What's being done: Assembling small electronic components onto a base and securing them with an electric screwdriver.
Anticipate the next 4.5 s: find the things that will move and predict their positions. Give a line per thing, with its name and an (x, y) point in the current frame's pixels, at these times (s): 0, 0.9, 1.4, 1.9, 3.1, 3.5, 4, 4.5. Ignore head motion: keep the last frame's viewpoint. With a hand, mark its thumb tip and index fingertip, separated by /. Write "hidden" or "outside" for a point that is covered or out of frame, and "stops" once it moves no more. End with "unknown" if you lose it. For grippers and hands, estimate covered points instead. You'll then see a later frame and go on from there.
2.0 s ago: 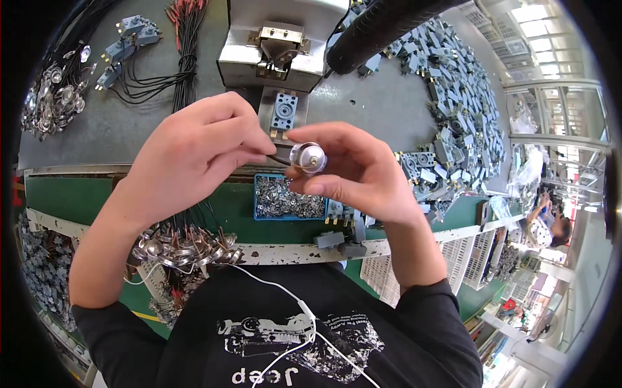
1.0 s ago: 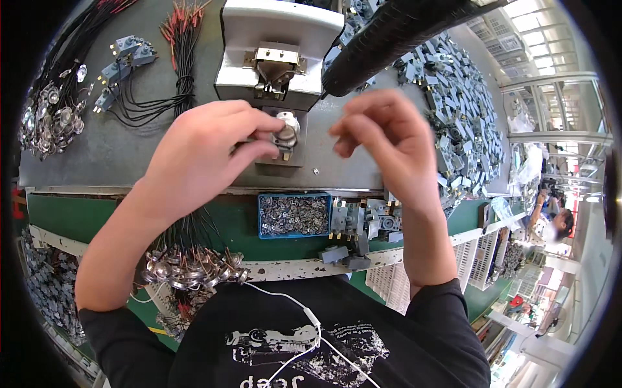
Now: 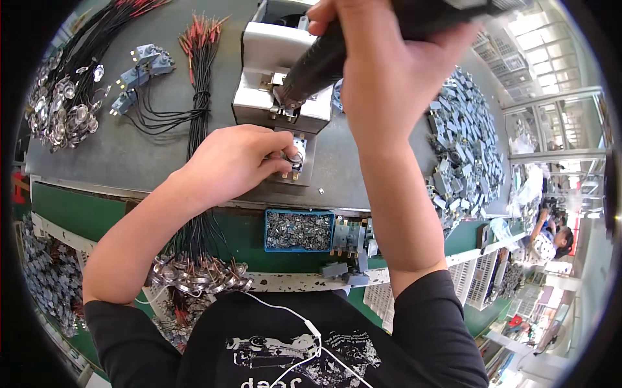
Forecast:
black electric screwdriver: (394, 24) (405, 49) (366, 12) (406, 49) (409, 62) (421, 73) (421, 82) (373, 55)
right hand: outside (328, 17)/outside outside (319, 13)/outside (328, 42)/(350, 32) (352, 39)/(355, 43) (384, 79)/(383, 60) (307, 49)/(372, 19)

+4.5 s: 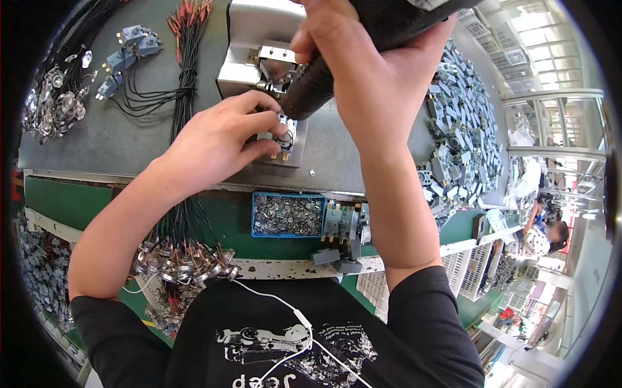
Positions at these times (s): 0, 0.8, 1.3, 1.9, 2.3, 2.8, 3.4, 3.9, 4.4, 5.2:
black electric screwdriver: (374, 24) (440, 62) (441, 15) (427, 4) outside (406, 10) (429, 5) outside outside (456, 94)
left hand: (271, 148)/(273, 132) (280, 195)/(287, 185) (282, 229)/(284, 222) (279, 223)/(288, 214) (278, 220)/(284, 211) (268, 147)/(267, 139) (278, 157)/(274, 148) (276, 158)/(278, 149) (276, 158)/(277, 150) (279, 154)/(282, 132)
right hand: (298, 9)/outside outside outside outside outside outside outside outside outside (400, 41)/(492, 10)

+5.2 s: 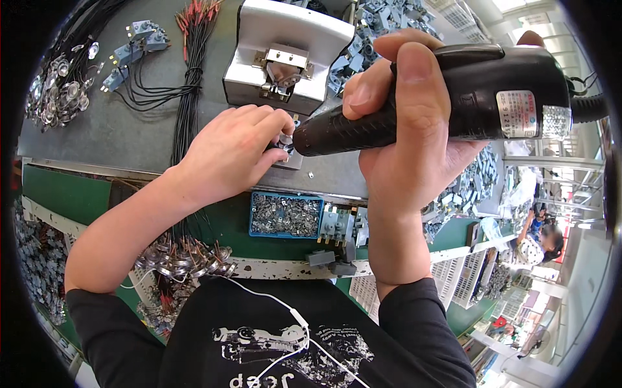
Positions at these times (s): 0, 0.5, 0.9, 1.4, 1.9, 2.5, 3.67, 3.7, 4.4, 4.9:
black electric screwdriver: (452, 102) (436, 104) (434, 99) (432, 100) (422, 79) (412, 65) (429, 3) stops
white screw feeder machine: (286, 52) (286, 52) (286, 52) (286, 52) (286, 52) (286, 52) (283, 42) (283, 41) (289, 28) (289, 28)
left hand: (279, 155)/(283, 134) (280, 156)/(286, 129) (281, 155)/(288, 127) (280, 155)/(288, 127) (279, 153)/(285, 128) (279, 153)/(286, 126) (218, 107)/(221, 96) (221, 106)/(223, 95) (235, 112)/(255, 100) (236, 117)/(256, 104)
right hand: (400, 51)/(488, 23) (379, 49)/(486, 18) (378, 48)/(488, 21) (382, 49)/(494, 30) (370, 56)/(411, 15) (361, 56)/(349, 31) (308, 62)/(305, 33) (308, 61)/(305, 33) (277, 171)/(270, 126) (281, 169)/(270, 128)

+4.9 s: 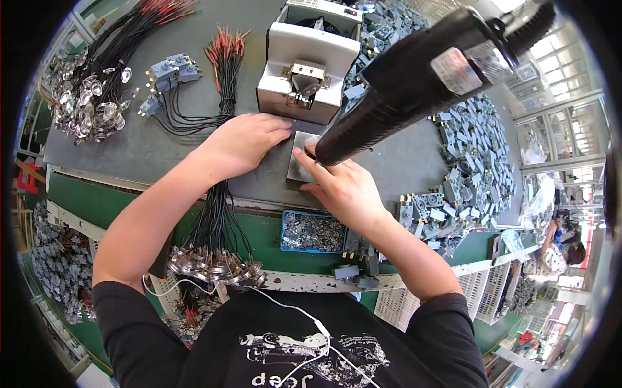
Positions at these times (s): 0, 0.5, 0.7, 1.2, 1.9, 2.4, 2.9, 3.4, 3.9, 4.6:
white screw feeder machine: (307, 62) (307, 62) (307, 62) (307, 62) (307, 62) (324, 61) (310, 90) stops
round metal capsule with black lead: hidden hidden hidden hidden hidden hidden hidden (237, 265) (275, 252) (278, 275)
blue-grey switch base: hidden hidden hidden hidden hidden hidden hidden hidden (449, 202) (379, 171)
left hand: (266, 143)/(284, 131) (263, 152)/(267, 146) (270, 88)/(270, 81) (263, 121)/(262, 107) (263, 93)/(262, 87) (293, 37)/(288, 39) (240, 118)/(248, 85) (241, 192)/(266, 188) (262, 196)/(280, 186) (265, 234)/(280, 223)
right hand: (309, 190)/(298, 153) (315, 193)/(307, 161) (322, 195)/(316, 161) (357, 178)/(352, 153) (408, 135)/(401, 119) (373, 16)/outside (379, 83)/(367, 50) (345, 286)/(316, 290) (380, 334)/(345, 237) (375, 193)/(379, 145)

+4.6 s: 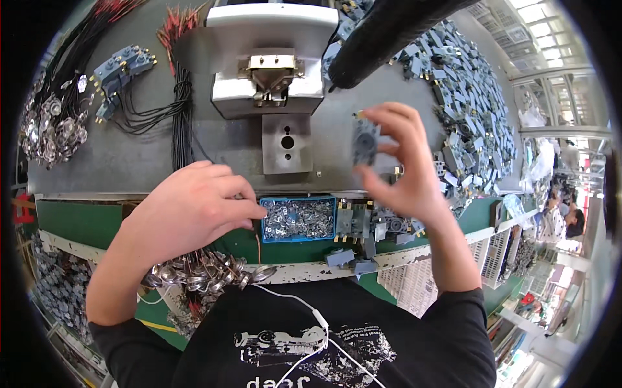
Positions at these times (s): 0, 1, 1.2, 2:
round metal capsule with black lead: (260, 275) (336, 164) (326, 146) (318, 173)
blue-grey switch base: (365, 142) (284, 140) stops
left hand: (240, 229)/(255, 216) (261, 170)/(262, 155) (262, 172)/(268, 162) (254, 174)/(265, 162)
right hand: (363, 168)/(362, 110) (319, 170)/(316, 137) (330, 147)/(318, 127) (312, 193)/(300, 156)

